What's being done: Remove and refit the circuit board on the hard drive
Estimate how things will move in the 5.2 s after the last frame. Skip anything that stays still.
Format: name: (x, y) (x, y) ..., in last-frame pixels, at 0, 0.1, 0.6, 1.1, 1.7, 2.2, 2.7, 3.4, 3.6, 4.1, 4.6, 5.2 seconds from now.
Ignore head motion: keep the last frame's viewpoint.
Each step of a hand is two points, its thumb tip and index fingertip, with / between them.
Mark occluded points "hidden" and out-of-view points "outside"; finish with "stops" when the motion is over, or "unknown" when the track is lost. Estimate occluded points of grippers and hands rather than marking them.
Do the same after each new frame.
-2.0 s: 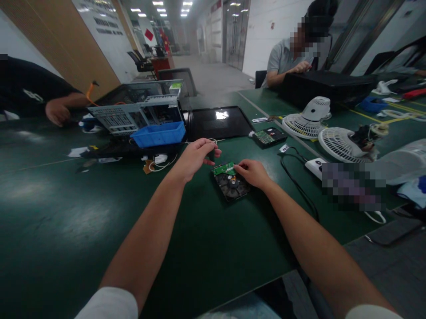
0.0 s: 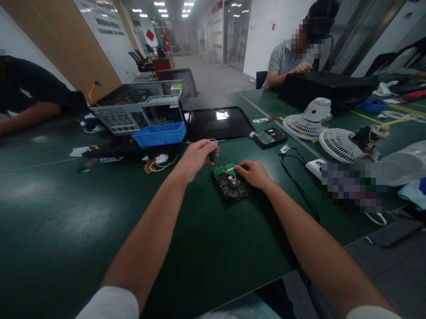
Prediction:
left hand: (218, 144)/(218, 150) (217, 143)/(218, 150) (218, 143)/(215, 147) (218, 145)/(220, 150) (218, 145)/(218, 149) (218, 144)/(215, 147) (223, 152)/(225, 151) (218, 147)/(220, 150) stops

